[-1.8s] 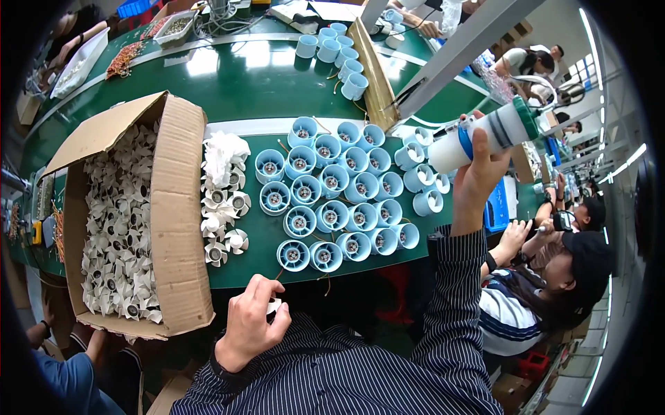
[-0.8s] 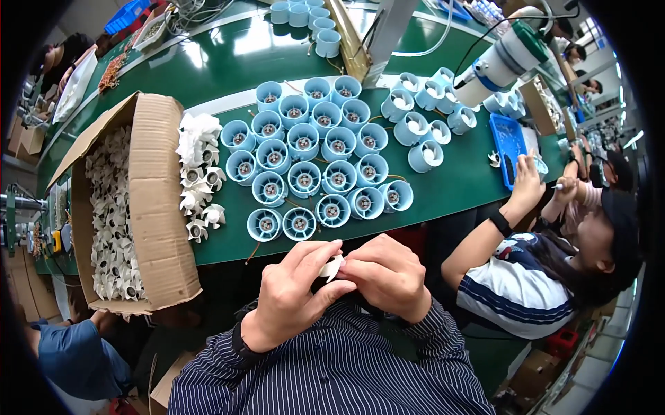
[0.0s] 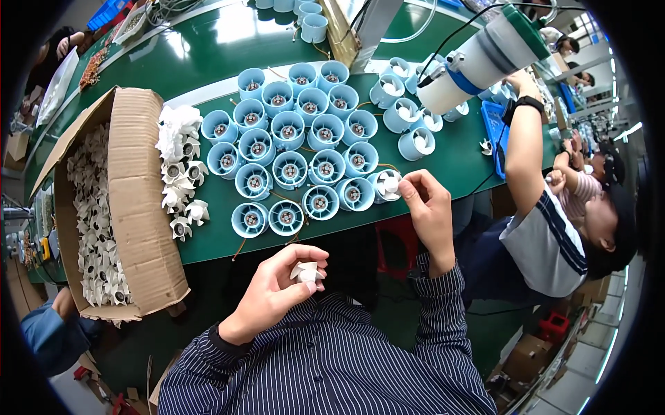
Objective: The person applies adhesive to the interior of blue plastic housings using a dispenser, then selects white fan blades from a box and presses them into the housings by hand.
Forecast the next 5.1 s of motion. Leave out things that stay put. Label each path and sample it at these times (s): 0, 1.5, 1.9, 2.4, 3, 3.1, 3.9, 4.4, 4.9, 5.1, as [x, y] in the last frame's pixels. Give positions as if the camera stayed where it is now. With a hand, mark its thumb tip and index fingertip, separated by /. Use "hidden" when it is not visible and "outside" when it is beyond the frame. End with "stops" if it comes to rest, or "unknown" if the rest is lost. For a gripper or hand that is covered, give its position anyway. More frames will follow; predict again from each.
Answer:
blue plastic housing: [387, 186] [387, 186] [387, 186] [382, 185] [416, 154] stops
blue plastic housing: [361, 159] [361, 159] [361, 159] [361, 159] [402, 129] stops
white fan blade: [389, 185] [423, 149] stops
white fan blade: [306, 273] [363, 159] [362, 159] [405, 122] stops
handful of white fan blades: hidden hidden hidden hidden hidden hidden hidden hidden [92, 187] [89, 216]
left hand: [317, 283]/[325, 255] [275, 293]/[266, 265] [161, 332]/[144, 314] [83, 259]/[75, 237] [112, 211]/[95, 187] [123, 200]/[107, 169] [128, 182]/[120, 155] [134, 181]/[123, 156] [93, 181]/[93, 174] [79, 200]/[92, 188]
right hand: [400, 182]/[402, 187] [380, 150]/[387, 152] [369, 155]/[376, 153] [384, 172]/[382, 163] [432, 138]/[426, 129] [433, 133]/[428, 123] [389, 187]/[387, 180] [393, 192]/[391, 186] [389, 196]/[385, 190] [323, 231]/[315, 217]

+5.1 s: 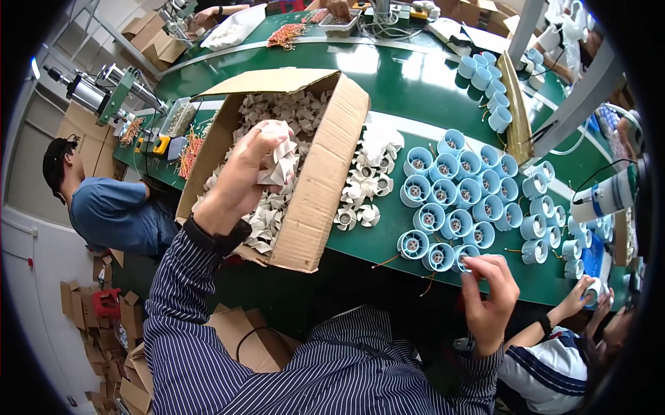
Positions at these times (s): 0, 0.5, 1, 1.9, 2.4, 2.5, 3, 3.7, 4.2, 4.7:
blue plastic housing: [491, 262] [491, 262] [491, 262] [491, 262] [518, 239] stops
handful of white fan blades: [276, 156] [400, 249] [417, 245] [435, 248] [438, 251] [438, 251] [447, 246] [443, 240] [443, 249] [442, 258]
white fan blade: hidden hidden [519, 260] [492, 266] [523, 240] [523, 237] stops
left hand: [281, 137]/[290, 136] [407, 226]/[415, 231] [420, 214]/[436, 234] [441, 221]/[451, 236] [445, 227]/[455, 241] [446, 228]/[456, 241] [461, 234]/[460, 238] [460, 248]/[457, 235] [456, 274]/[459, 249] [457, 283]/[468, 250]
right hand: [466, 275]/[469, 262] [418, 271]/[418, 261] [518, 265]/[512, 262] [495, 269]/[503, 267] [511, 252]/[525, 231] [514, 248]/[527, 230] [461, 259]/[461, 245] [530, 214]/[528, 214] [511, 216]/[515, 215] [469, 259]/[471, 251]

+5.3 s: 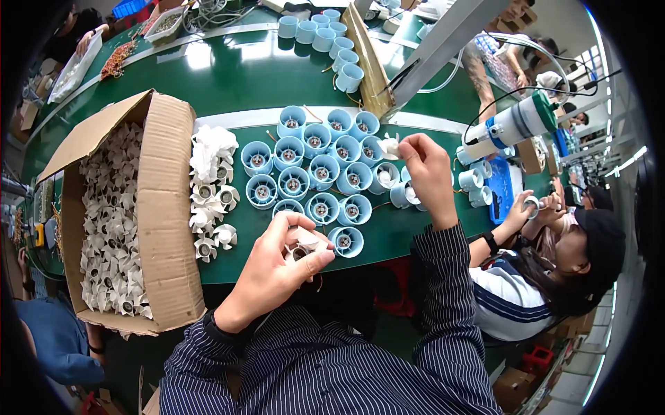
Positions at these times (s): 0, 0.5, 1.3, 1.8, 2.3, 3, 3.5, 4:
handful of white fan blades: [303, 246] [299, 245] [314, 252] [294, 250] [289, 248] [300, 248] [311, 245] [298, 256]
white fan blade: [390, 146] [374, 150] [367, 151] stops
white fan blade: hidden hidden [327, 242] [393, 138] [368, 123] [363, 122] [357, 128] [357, 128]
white fan blade: hidden hidden hidden hidden hidden [301, 247] [314, 240] [363, 171]
left hand: [327, 254]/[314, 230] [327, 260]/[317, 223] [337, 260]/[334, 224] [321, 261]/[317, 230] [313, 263]/[307, 225] [322, 263]/[320, 226] [325, 250]/[327, 232] [316, 266]/[319, 233]
right hand: [398, 145]/[395, 147] [382, 144]/[385, 142] [344, 238]/[343, 228] [403, 136]/[394, 144] [377, 121]/[383, 125] [367, 122]/[375, 121] [331, 248]/[328, 239] [379, 168]/[381, 166]

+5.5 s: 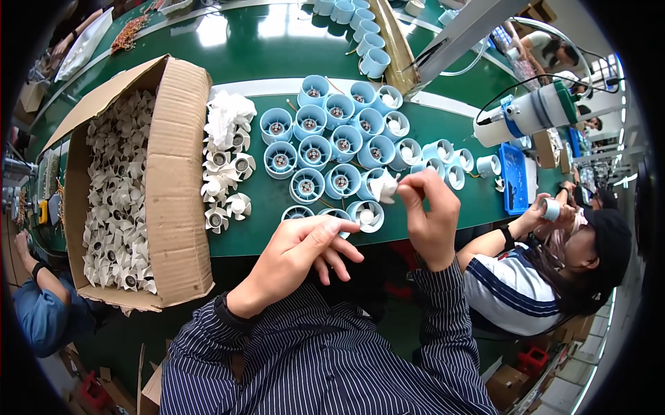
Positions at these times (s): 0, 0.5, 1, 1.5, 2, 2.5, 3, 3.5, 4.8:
blue plastic housing: [365, 217] [365, 217] [369, 218] [411, 185] [429, 181] [436, 182] stops
blue plastic housing: [372, 185] [372, 185] [380, 188] [418, 160] hidden hidden hidden [438, 155] [438, 155]
white fan blade: [367, 217] [367, 217] [372, 219] hidden hidden hidden hidden hidden [443, 181]
white fan blade: [383, 187] [377, 186] [379, 189] [421, 158] hidden hidden hidden hidden [445, 154]
handful of white fan blades: hidden hidden hidden hidden hidden hidden [117, 162] [116, 163] [241, 231]
left hand: [334, 224]/[356, 230] [295, 258]/[313, 247] [250, 311]/[255, 279] [146, 302]/[143, 277] [126, 262]/[112, 239] [118, 176]/[102, 163] [126, 167]/[115, 156] [126, 169]/[116, 157] [249, 212]/[240, 189]
right hand: [394, 195]/[399, 190] [389, 179]/[391, 174] [382, 207]/[386, 203] [428, 174]/[428, 166] [420, 167]/[430, 145] [429, 170]/[437, 152] [436, 186]/[436, 178] [420, 203]/[422, 196] [269, 285]/[249, 258]

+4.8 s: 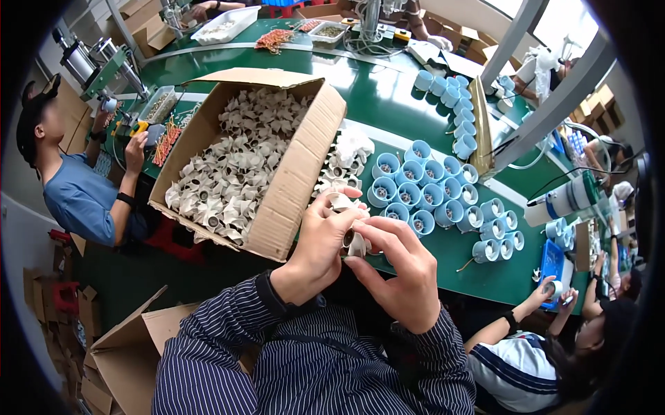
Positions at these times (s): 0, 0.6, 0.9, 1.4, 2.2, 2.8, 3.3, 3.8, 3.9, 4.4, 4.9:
handful of white fan blades: [346, 220] [367, 235] [368, 237] [376, 253] [393, 248] [379, 251] [362, 262] [383, 260] [387, 264] [393, 261] [391, 255]
white fan blade: hidden hidden [403, 247] [455, 215] stops
white fan blade: hidden hidden hidden hidden [397, 263] [436, 243] [355, 183] stops
white fan blade: hidden hidden hidden hidden hidden hidden hidden [391, 257] [395, 263] [409, 257] [457, 204]
left hand: [361, 207]/[358, 192] [383, 225]/[380, 214] [378, 227]/[380, 220] [385, 240]/[397, 239] [403, 231]/[414, 231] [390, 249]/[400, 242] [381, 272]/[386, 264] [404, 277]/[405, 257] [402, 280]/[404, 258] [399, 271]/[401, 251] [405, 268]/[413, 252]
right hand: [354, 261]/[361, 227] [377, 268]/[376, 249] [418, 250]/[422, 243] [464, 215]/[468, 213] [419, 253]/[420, 243] [449, 239]/[446, 232] [372, 190]/[367, 182] [410, 260]/[409, 244] [408, 266]/[406, 250] [416, 267]/[419, 249] [466, 203]/[468, 207]

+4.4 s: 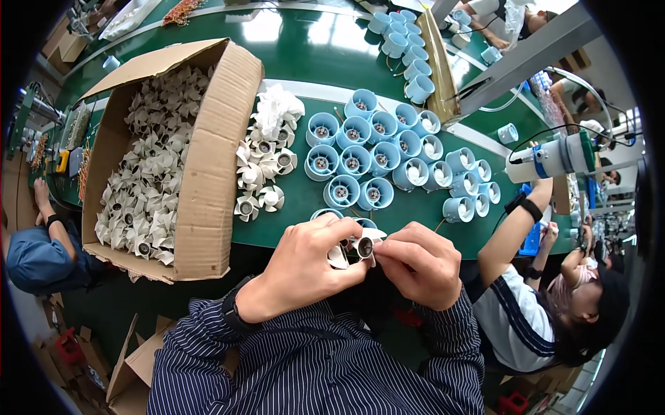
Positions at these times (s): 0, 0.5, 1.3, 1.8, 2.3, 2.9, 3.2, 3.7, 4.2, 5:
blue plastic housing: [406, 144] [406, 144] [406, 144] [406, 144] [406, 144] [406, 144] [406, 144] [406, 144] [405, 147] [451, 172]
blue plastic housing: [404, 116] [404, 116] [404, 116] [404, 116] [404, 116] [404, 116] [404, 116] [404, 116] [402, 122] [448, 149]
handful of white fan blades: [347, 252] [342, 248] [340, 233] [327, 228] [316, 242] [272, 255] [270, 254] [275, 245] stops
white fan blade: [366, 246] [416, 164] [409, 148] [407, 146] [407, 146] [407, 146] [407, 146] [407, 146] [409, 147] [455, 173]
white fan blade: hidden hidden [348, 225] [340, 214] [398, 141] [410, 116] [408, 119] [406, 117] [402, 123] [452, 148]
left hand: [357, 263]/[354, 239] [363, 261]/[370, 237] [354, 251]/[368, 204] [345, 241]/[356, 195] [347, 251]/[357, 220] [299, 257]/[301, 244] [294, 254]/[292, 244] [297, 244]/[292, 235] stops
right hand: [375, 259]/[376, 242] [428, 163]/[431, 166] [409, 145]/[411, 142] [363, 228]/[361, 215] [410, 135]/[415, 137] [417, 109]/[421, 111] [410, 115]/[417, 111] [417, 129]/[415, 117] [413, 142]/[408, 133] [462, 168]/[459, 156]

